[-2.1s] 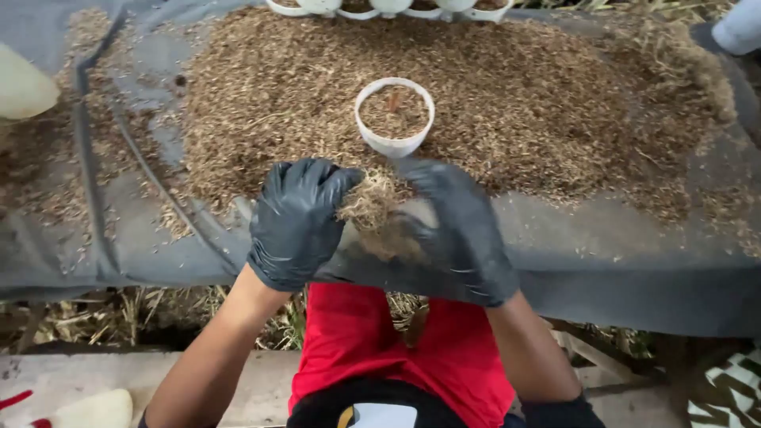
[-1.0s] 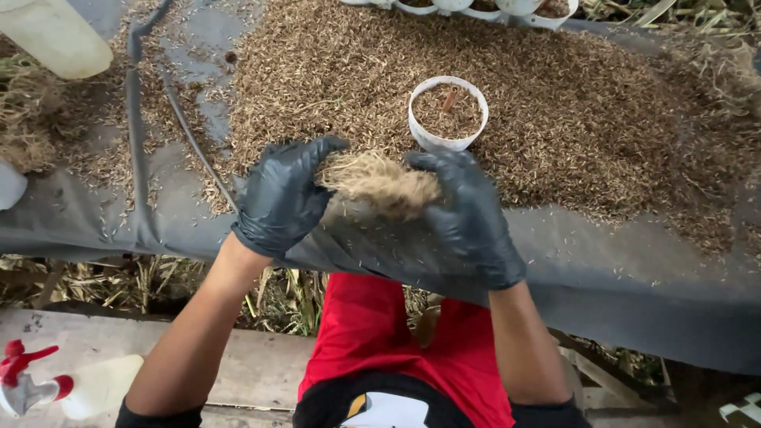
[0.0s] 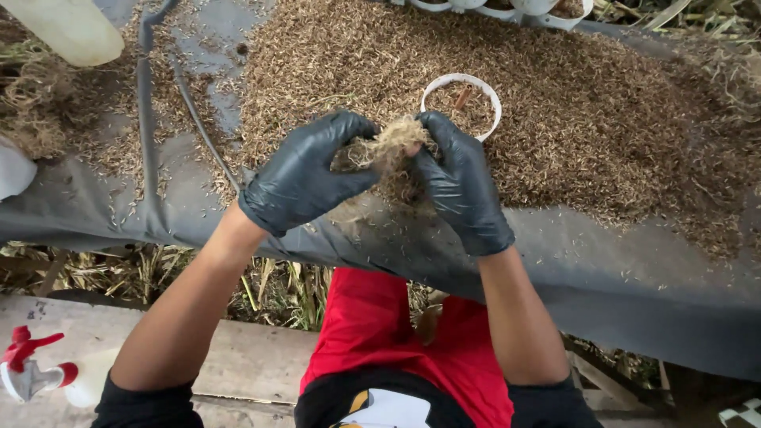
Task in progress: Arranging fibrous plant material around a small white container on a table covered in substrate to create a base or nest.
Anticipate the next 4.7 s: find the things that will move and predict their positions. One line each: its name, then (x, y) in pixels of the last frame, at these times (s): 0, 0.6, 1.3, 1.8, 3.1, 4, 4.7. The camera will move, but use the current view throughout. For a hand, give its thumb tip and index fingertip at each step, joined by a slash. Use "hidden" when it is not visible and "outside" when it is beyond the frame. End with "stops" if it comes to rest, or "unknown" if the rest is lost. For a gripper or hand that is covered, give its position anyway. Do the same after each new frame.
tan fibrous root clump with green stem stubs: (395, 152) (404, 148) (461, 147) (469, 151) (451, 183) (469, 178) (449, 189)
left hand: (382, 172)/(382, 136) (274, 93)/(301, 88) (421, 131)/(427, 105) (463, 167)/(466, 125) (373, 127)/(382, 114) (477, 174)/(469, 169) (439, 212)/(432, 178)
right hand: (395, 143)/(408, 120) (429, 148)/(443, 110) (483, 132)/(492, 124) (496, 156)/(493, 141) (538, 149)/(532, 172) (476, 191)/(484, 187) (455, 210)/(461, 178)

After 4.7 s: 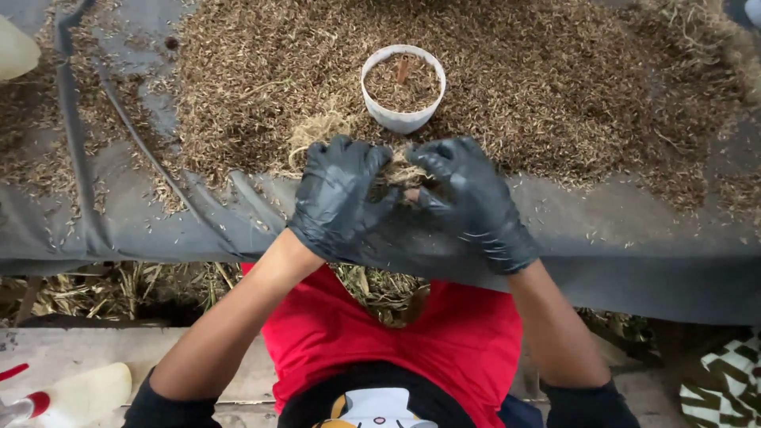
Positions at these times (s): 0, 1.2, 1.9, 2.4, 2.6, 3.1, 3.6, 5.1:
tan fibrous root clump with green stem stubs: (402, 171) (401, 162) (413, 138) (407, 134) (413, 138) (409, 153) (410, 155) (424, 146)
left hand: (395, 197)/(384, 162) (402, 177)/(397, 148) (406, 138)/(397, 128) (404, 133)/(390, 130) (384, 119)/(376, 107) (422, 170)/(405, 130) (413, 174)/(395, 128) (395, 158)/(410, 133)
right hand: (412, 192)/(412, 159) (410, 165)/(424, 142) (438, 133)/(431, 138) (423, 129)/(420, 144) (449, 124)/(439, 130) (405, 158)/(422, 130) (421, 168)/(423, 125) (453, 165)/(436, 124)

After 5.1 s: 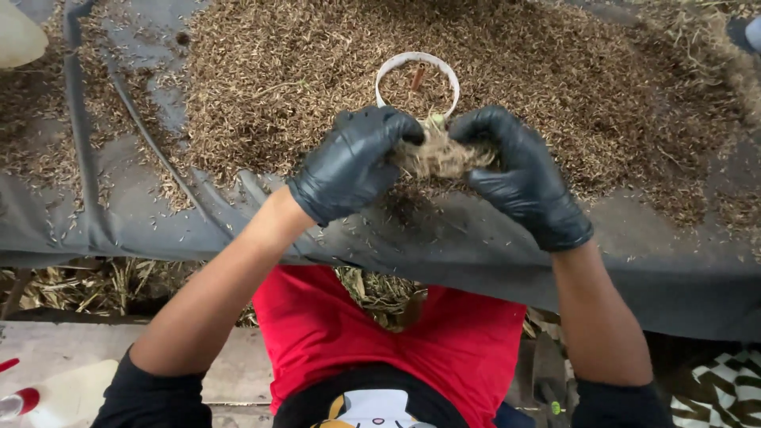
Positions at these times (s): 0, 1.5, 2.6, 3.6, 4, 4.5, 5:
tan fibrous root clump with green stem stubs: (438, 152) (432, 137) (430, 181) (404, 169) (411, 180) (433, 171) (439, 147)
left hand: (408, 163)/(425, 138) (338, 110)/(363, 115) (381, 212)/(387, 159) (332, 135)/(329, 129) (382, 161)/(385, 148) (415, 192)/(417, 136) (424, 181)/(419, 136)
right hand: (465, 172)/(450, 130) (492, 133)/(484, 136) (504, 206)/(488, 143) (471, 198)/(460, 177) (475, 178)/(474, 175) (455, 218)/(481, 142) (489, 130)/(466, 93)

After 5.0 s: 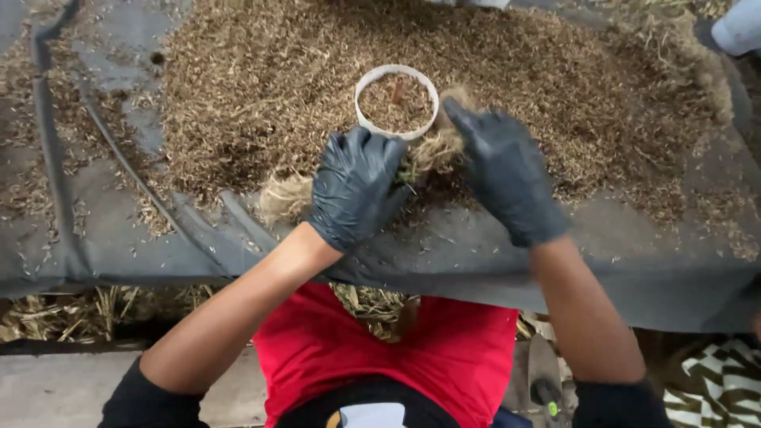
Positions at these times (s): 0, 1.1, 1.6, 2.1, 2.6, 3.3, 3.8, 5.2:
tan fibrous root clump with green stem stubs: (422, 160) (396, 170) stops
left hand: (409, 195)/(402, 151) (301, 184)/(308, 181) (331, 75)/(312, 50) (384, 159)/(352, 67) (376, 139)/(340, 49) (365, 138)/(346, 62) (362, 139)/(364, 70) (350, 122)/(363, 79)
right hand: (470, 142)/(447, 107) (427, 162)/(441, 106) (427, 160)/(445, 93) (426, 157)/(442, 73) (433, 167)/(460, 71) (430, 141)/(462, 73) (444, 120)/(453, 88) (427, 116)/(435, 73)

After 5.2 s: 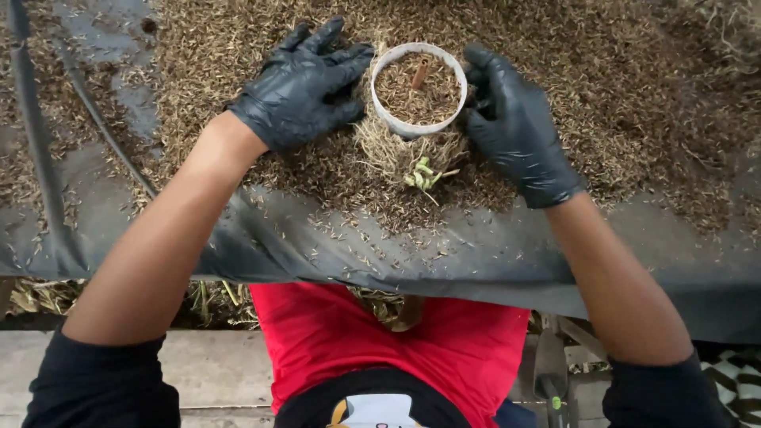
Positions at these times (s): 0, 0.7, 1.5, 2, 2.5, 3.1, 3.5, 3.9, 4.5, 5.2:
left hand: (363, 108)/(379, 56) (370, 106)/(383, 70) (370, 103)/(388, 64) (380, 64)/(396, 53) (400, 61)/(407, 54) (393, 59)/(395, 58) (392, 59)/(399, 59) (397, 55)/(395, 64) (388, 165)/(365, 49) (387, 149)/(385, 42)
right hand: (451, 103)/(464, 53) (455, 112)/(453, 92) (448, 114)/(455, 59) (452, 64)/(449, 69) (439, 61)/(437, 58) (467, 59)/(442, 57) (456, 49)/(434, 52) (437, 41)/(434, 60) (445, 180)/(461, 65) (452, 176)/(463, 74)

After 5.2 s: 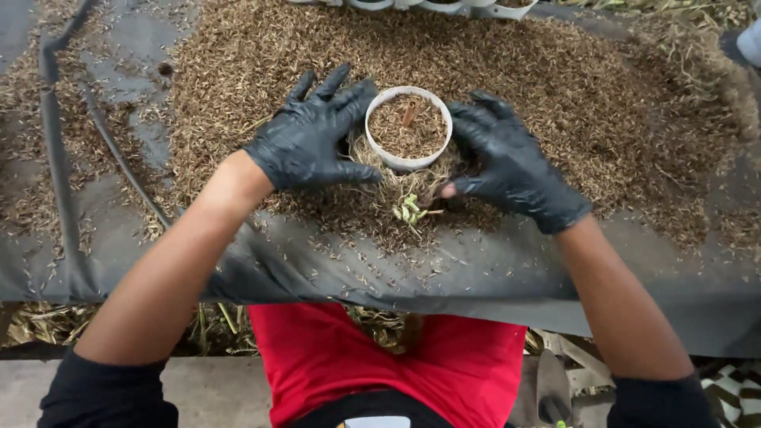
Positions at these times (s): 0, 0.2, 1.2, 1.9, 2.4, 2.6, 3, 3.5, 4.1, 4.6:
loose tangle of dry brown roots: (692, 59) (692, 59) (692, 59) (692, 59) (692, 59) (692, 59) (692, 59) (692, 59) (690, 63) (714, 66)
left hand: (380, 174)/(376, 80) (378, 138)/(385, 67) (392, 183)/(369, 97) (379, 181)/(358, 109) (381, 225)/(375, 158) (388, 213)/(383, 153) (388, 220)/(382, 168) (335, 241)/(328, 205) (316, 236)/(314, 218) (309, 234)/(308, 223)
right hand: (442, 197)/(447, 106) (442, 193)/(456, 93) (439, 179)/(442, 107) (447, 181)/(460, 122) (443, 194)/(446, 158) (444, 192)/(445, 159) (443, 200)/(438, 172) (527, 148)/(531, 127) (719, 105)/(742, 75) outside

